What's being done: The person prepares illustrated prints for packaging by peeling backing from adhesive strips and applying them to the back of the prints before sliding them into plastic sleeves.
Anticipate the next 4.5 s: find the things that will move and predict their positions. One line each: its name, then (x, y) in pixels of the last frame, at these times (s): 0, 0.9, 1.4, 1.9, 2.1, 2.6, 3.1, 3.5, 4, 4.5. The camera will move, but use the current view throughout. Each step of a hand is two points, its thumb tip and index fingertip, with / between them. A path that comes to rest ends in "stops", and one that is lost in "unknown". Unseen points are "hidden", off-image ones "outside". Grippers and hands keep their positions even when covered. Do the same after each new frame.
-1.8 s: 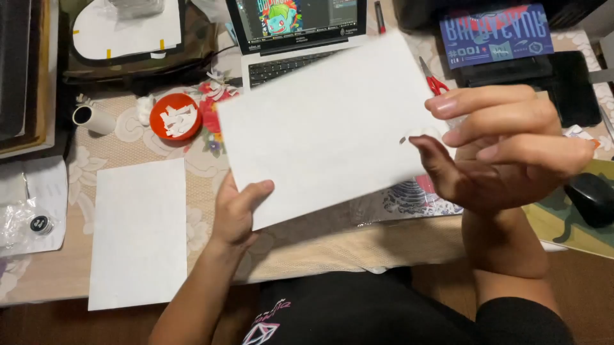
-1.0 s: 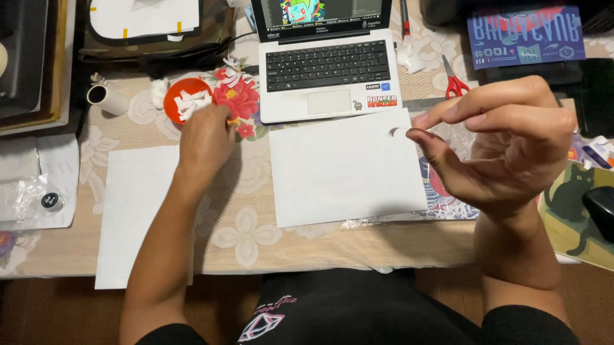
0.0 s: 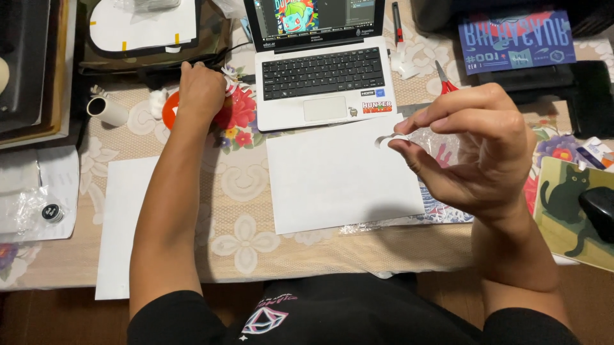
narrow white adhesive strip: (387, 138) (366, 146) (365, 149) (367, 150) (369, 150) (358, 163) (365, 163) (366, 162) (370, 161) (367, 156)
left hand: (213, 89)/(215, 101) (348, 143)/(350, 147) (350, 152)/(349, 154) (349, 153)/(352, 157) (348, 153)/(353, 157) (352, 164)/(351, 169) (352, 168)/(352, 173) (349, 168)/(354, 173) (350, 169)/(361, 171) (350, 166)/(352, 167)
right hand: (395, 143)/(441, 127) (361, 159)/(396, 121) (357, 161)/(392, 122) (358, 161)/(395, 122) (358, 160)/(392, 122) (360, 171)/(378, 133) (362, 175)/(377, 139) (359, 173)/(381, 137) (360, 172)/(393, 136) (360, 175)/(401, 125)

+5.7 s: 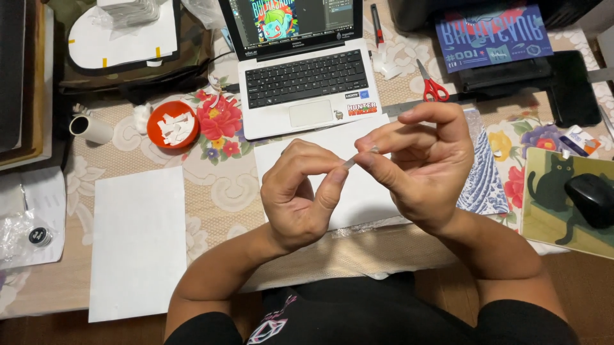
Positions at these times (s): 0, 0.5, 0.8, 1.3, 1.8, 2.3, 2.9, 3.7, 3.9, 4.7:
narrow white adhesive strip: (357, 158) (352, 155) (352, 155) (360, 148) (349, 145) (339, 160) stops
left hand: (341, 169)/(343, 170) (331, 166)/(331, 170) (333, 166)/(333, 169) (355, 165)/(353, 157) (334, 156)/(337, 146) (328, 149)/(328, 155) (332, 159)/(332, 163) (332, 158)/(336, 163) (333, 162)/(337, 164) (331, 153)/(333, 154)
right hand: (360, 155)/(405, 118) (346, 172)/(377, 138) (350, 166)/(373, 155) (362, 147)/(388, 142) (346, 149)/(361, 138) (340, 155)/(346, 158) (337, 167)/(340, 168) (338, 164)/(351, 153) (343, 163)/(364, 143) (341, 165)/(349, 154)

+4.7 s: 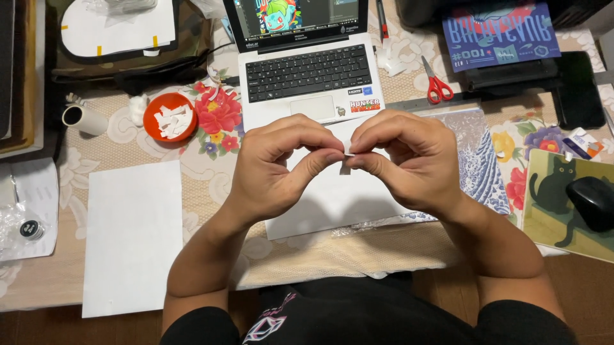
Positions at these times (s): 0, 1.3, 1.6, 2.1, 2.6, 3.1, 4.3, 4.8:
narrow white adhesive strip: (346, 162) (362, 141) (362, 141) (366, 144) (374, 160) (376, 151) (357, 158) (355, 155)
left hand: (338, 151)/(340, 151) (359, 158)/(353, 164) (361, 159)/(353, 165) (356, 157)/(350, 163) (371, 171)/(364, 177) (368, 169)/(360, 174) (356, 165)/(346, 168) (353, 163)/(349, 163)
right hand: (347, 163)/(356, 152) (367, 143)/(376, 140) (402, 128)/(436, 127) (352, 152)/(357, 155) (378, 140)/(382, 156) (365, 148)/(366, 162) (356, 158)/(362, 158) (360, 152)/(359, 154)

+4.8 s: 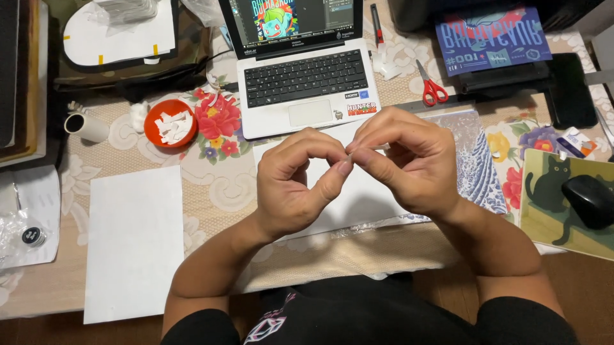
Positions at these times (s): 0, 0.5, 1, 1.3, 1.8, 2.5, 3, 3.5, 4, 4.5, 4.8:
narrow white adhesive strip: (351, 155) (354, 157) (358, 152) (295, 118) (174, 122) hidden hidden hidden hidden hidden hidden
small white adhesive piece: hidden hidden hidden hidden hidden hidden hidden hidden hidden (305, 118) (334, 148)
left hand: (350, 163)/(346, 163) (346, 166)/(340, 167) (340, 159)/(338, 163) (269, 125)/(266, 131) (153, 122)/(165, 125) (183, 98)/(187, 97) (216, 92)/(209, 95) (196, 96)/(207, 96) (221, 92)/(223, 96) (297, 120)/(300, 120) (328, 150)/(329, 149)
right hand: (356, 153)/(356, 155) (368, 148)/(368, 151) (382, 134)/(374, 153) (383, 114)/(373, 125) (361, 137)/(366, 137) (361, 138)/(368, 141) (361, 146)/(371, 151) (358, 149)/(367, 154) (354, 155)/(362, 155) (340, 149)/(338, 127) (338, 156)/(337, 140)

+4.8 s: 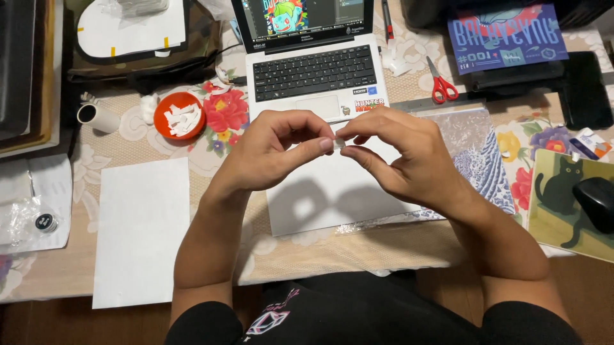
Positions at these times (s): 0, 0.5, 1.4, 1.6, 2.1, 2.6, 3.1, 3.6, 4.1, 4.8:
small white adhesive piece: (339, 144) (345, 146) (347, 156) (347, 162) (355, 167) (356, 144) (353, 142) (176, 36) hidden hidden
left hand: (332, 145)/(334, 145) (337, 150)/(338, 144) (340, 153)/(346, 154) (346, 159)/(346, 162) (349, 180)/(350, 171) (342, 156)/(351, 145) (343, 150)/(345, 142) (166, 34)/(176, 30) (142, 45)/(145, 45) (192, 94)/(209, 98)
right hand: (342, 151)/(342, 136) (345, 149)/(350, 136) (351, 156)/(353, 148) (355, 158)/(348, 154) (359, 167)/(362, 172) (367, 152)/(365, 127) (363, 153)/(372, 126) (365, 148)/(368, 124) (356, 167)/(353, 141) (354, 183)/(351, 155)

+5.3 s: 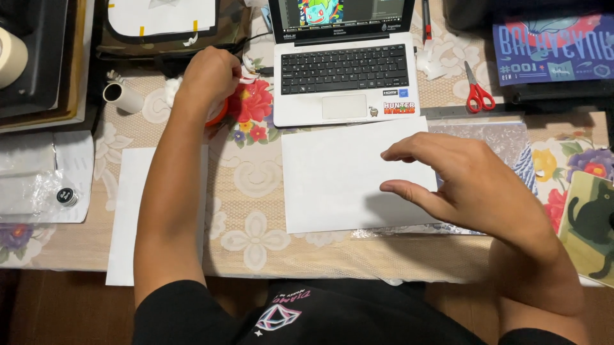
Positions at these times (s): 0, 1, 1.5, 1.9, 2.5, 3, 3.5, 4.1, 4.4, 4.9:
white-backed print sheet: (359, 175) (362, 178) (386, 130) (341, 78) (258, 54) (271, 67) (271, 65) (351, 53) (345, 55) (335, 55)
short translucent adhesive strip: hidden hidden hidden hidden (392, 134) (401, 154) (395, 137) (378, 134) (375, 139) (370, 140)
left hand: (230, 78)/(236, 80) (303, 158)/(291, 133) (272, 210)/(258, 203) (313, 149)/(304, 159) (365, 134)/(362, 102) (345, 125)/(370, 119) (367, 137)/(365, 125) (350, 112)/(345, 129) (343, 116)/(344, 118) (346, 113)/(346, 113)
right hand: (386, 191)/(389, 160) (421, 139)/(422, 128) (495, 83)/(494, 60) (481, 22)/(484, 35) (389, 141)/(435, 141) (398, 158)/(439, 155) (395, 137)/(425, 137) (377, 137)/(393, 144) (379, 145)/(391, 155) (372, 153)/(379, 155)

